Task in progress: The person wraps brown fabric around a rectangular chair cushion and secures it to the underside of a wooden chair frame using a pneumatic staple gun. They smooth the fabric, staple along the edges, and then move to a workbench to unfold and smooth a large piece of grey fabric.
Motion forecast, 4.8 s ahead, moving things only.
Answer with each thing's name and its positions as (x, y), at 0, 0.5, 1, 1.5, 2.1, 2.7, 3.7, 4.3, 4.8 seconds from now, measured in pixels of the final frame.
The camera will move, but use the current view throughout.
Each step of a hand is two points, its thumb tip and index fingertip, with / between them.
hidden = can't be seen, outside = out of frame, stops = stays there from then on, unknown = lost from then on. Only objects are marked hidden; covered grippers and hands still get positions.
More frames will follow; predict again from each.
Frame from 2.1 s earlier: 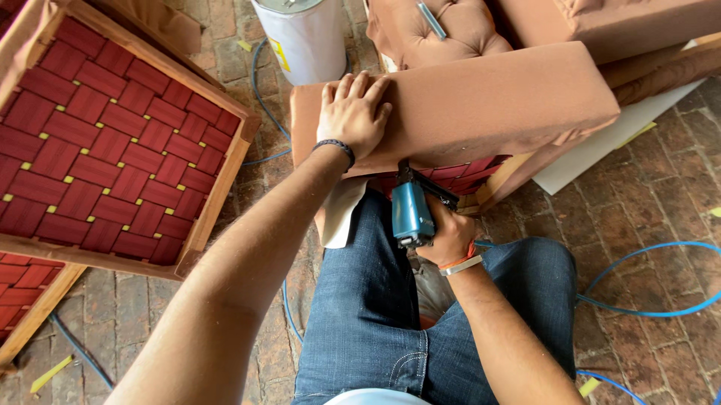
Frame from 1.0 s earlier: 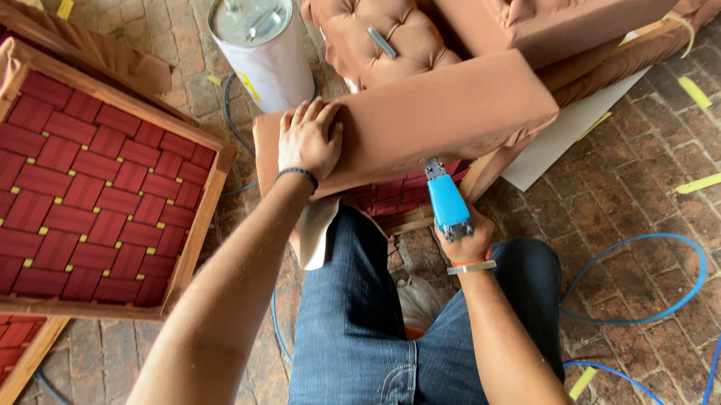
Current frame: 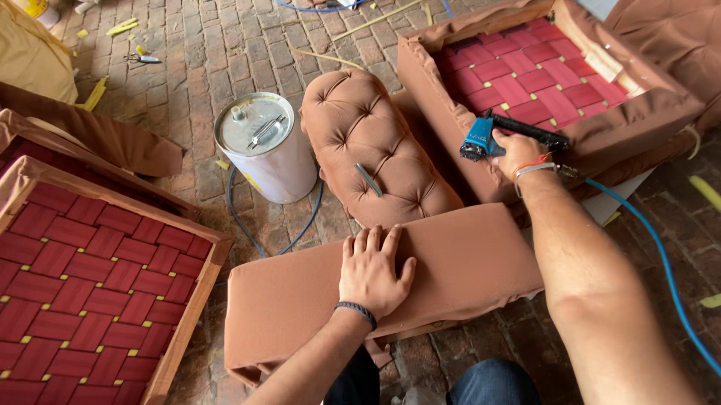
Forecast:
blue pneumatic staple gun: (505, 137) (493, 199) stops
brown fabric-covered cushioned chair frame: (381, 281) (388, 304) (380, 337) (373, 339) (374, 334) (375, 331) stops
left hand: (411, 260)/(391, 221) (405, 275)/(393, 245) (329, 311)/(339, 301) (335, 314)/(343, 311) (337, 310)/(347, 307) (338, 310)/(348, 306) (339, 310)/(347, 306) (338, 312)/(347, 308) (341, 317)/(346, 310)
right hand: (491, 160)/(490, 127) (417, 362)/(424, 350) (400, 350)/(398, 348) (423, 347)/(401, 351) (410, 360)/(396, 348) (411, 351)/(404, 349) (404, 342)/(408, 339) (403, 346)/(404, 350) (404, 343)/(407, 348)

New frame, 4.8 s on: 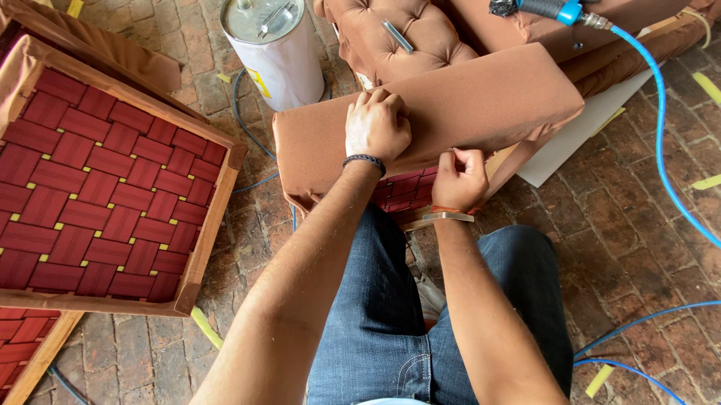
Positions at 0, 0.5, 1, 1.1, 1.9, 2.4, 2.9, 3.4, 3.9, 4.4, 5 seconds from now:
blue pneumatic staple gun: (536, 7) (536, 7) (536, 7) (536, 7) outside outside (580, 146) (490, 194) (476, 191) (558, 182) (587, 170)
brown fabric-covered cushioned chair frame: (428, 128) (428, 125) (427, 128) (427, 128) (426, 104) (427, 106) (422, 128) (429, 131) (427, 130) (426, 133) (433, 138)
left hand: (396, 120)/(400, 115) (398, 118)/(401, 114) (404, 110)/(401, 92) (404, 111)/(400, 93) (470, 86)/(445, 44) (468, 88)/(443, 47) (462, 96)/(444, 68) (395, 109)/(376, 86) (383, 105)/(371, 90) (387, 109)/(372, 91) (496, 119)/(474, 78)
right hand: (452, 147)/(455, 151) (445, 166)/(447, 169) (472, 172)/(469, 168) (474, 171)/(472, 165) (505, 22)/outside outside (544, 151)/(557, 146) (465, 201)/(476, 201) (457, 200)/(468, 199) (531, 181)/(543, 171) (561, 171)/(562, 162)

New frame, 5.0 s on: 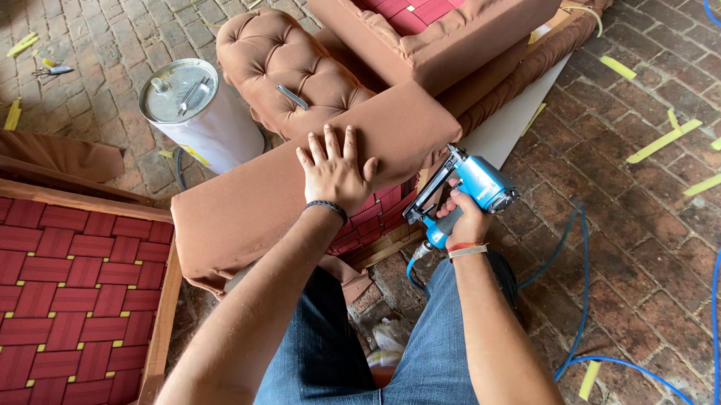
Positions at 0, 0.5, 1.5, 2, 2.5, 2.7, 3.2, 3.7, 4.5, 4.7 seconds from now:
blue pneumatic staple gun: (464, 191) (472, 200) (401, 37) (412, 31) stops
brown fabric-covered cushioned chair frame: (321, 189) (319, 193) (301, 153) (311, 163) (337, 205) (336, 211) (327, 224) (321, 232) (337, 247) (341, 244)
left hand: (374, 160)/(345, 125) (377, 162)/(348, 127) (344, 124)/(317, 95) (336, 126)/(310, 100) (318, 208)/(291, 178) (246, 216)/(218, 206) (266, 277)/(240, 249) (262, 278)/(237, 251) (262, 272)/(248, 254) (266, 272)/(254, 252)
right hand: (455, 192)/(454, 183) (463, 204)/(467, 194) (404, 37)/(391, 12) (335, 97)/(339, 90) (377, 148)/(377, 144) (384, 154)/(381, 149) (412, 203)/(404, 200) (283, 244)/(305, 221) (430, 189)/(438, 178) (451, 193)/(458, 182)

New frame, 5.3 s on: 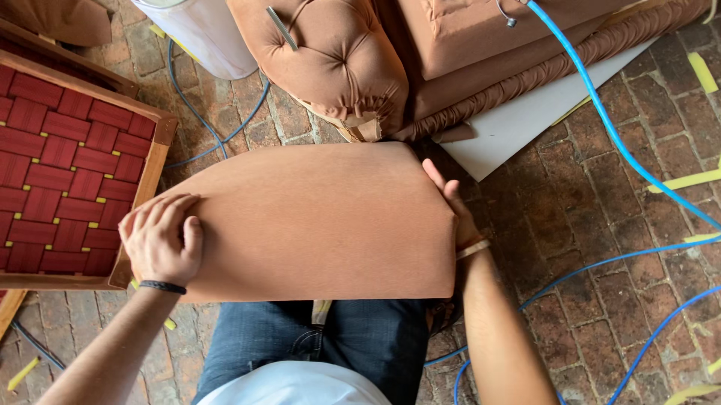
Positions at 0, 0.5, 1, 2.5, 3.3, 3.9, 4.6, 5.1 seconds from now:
brown fabric-covered cushioned chair frame: (304, 223) (307, 217) (288, 223) (285, 262) (288, 268) (270, 285) (269, 280) (259, 260)
left hand: (193, 217)/(193, 199) (192, 204)/(195, 191) (181, 184)/(181, 172) (243, 237)/(258, 218) (254, 229)/(271, 216) (236, 274)/(224, 242) (237, 265)/(222, 235) (214, 221)/(209, 197)
right hand: (457, 182)/(424, 163) (460, 197)/(432, 173) (413, 176)/(416, 165) (274, 238)/(294, 207) (260, 237)/(276, 212) (262, 266)/(270, 243) (260, 252)/(265, 236) (249, 228)/(255, 206)

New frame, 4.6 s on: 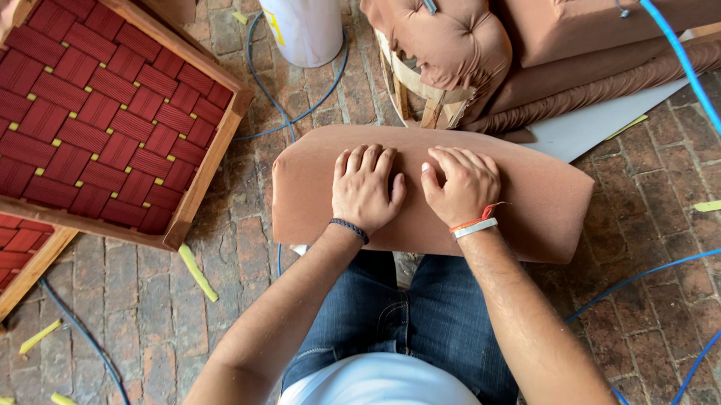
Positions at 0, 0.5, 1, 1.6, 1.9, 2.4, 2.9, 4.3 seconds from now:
brown fabric-covered cushioned chair frame: (429, 195) (422, 175) (432, 115) (436, 105) (423, 102) (425, 98) (428, 95) (433, 79)
left hand: (402, 177)/(389, 148) (391, 131)/(385, 111) (402, 47)/(395, 50) (409, 47)/(394, 49) (406, 34)/(392, 38) (413, 54)/(394, 23) (474, 77)/(447, 30) (504, 26)/(474, 29)
right hand: (428, 164)/(433, 151) (424, 140)/(429, 122) (477, 105)/(512, 59) (481, 72)/(508, 36) (470, 89)/(504, 43) (468, 86)/(501, 40) (481, 76)/(505, 35) outside

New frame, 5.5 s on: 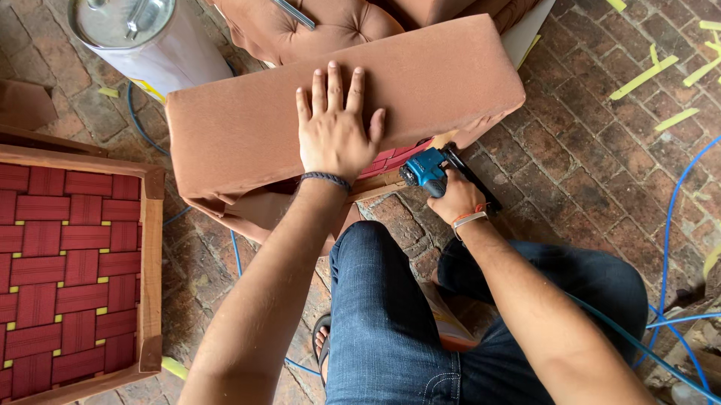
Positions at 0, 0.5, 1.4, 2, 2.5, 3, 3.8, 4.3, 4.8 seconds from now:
blue pneumatic staple gun: (437, 173) (429, 170) (427, 162) (443, 159) (476, 147) (432, 196) (429, 159) (482, 174) outside
brown fabric-covered cushioned chair frame: (344, 133) (346, 115) (348, 108) (342, 110) (342, 116) (340, 115) (357, 104) (347, 119) (339, 149)
left hand: (378, 107)/(355, 62) (377, 99)/(352, 57) (416, 97)/(438, 34) (417, 102)/(436, 33) (429, 109)/(438, 31) (425, 101)/(435, 34) (426, 101)/(436, 39) (431, 120)/(441, 40) (433, 136)/(447, 48)
right hand: (428, 199)/(446, 167) (416, 199)/(432, 171) (409, 196)/(430, 162) (422, 195)/(437, 157) (455, 176)/(474, 136) (424, 222)/(427, 186) (415, 199)/(426, 178) (440, 210)/(434, 177) (579, 252)/(599, 216)

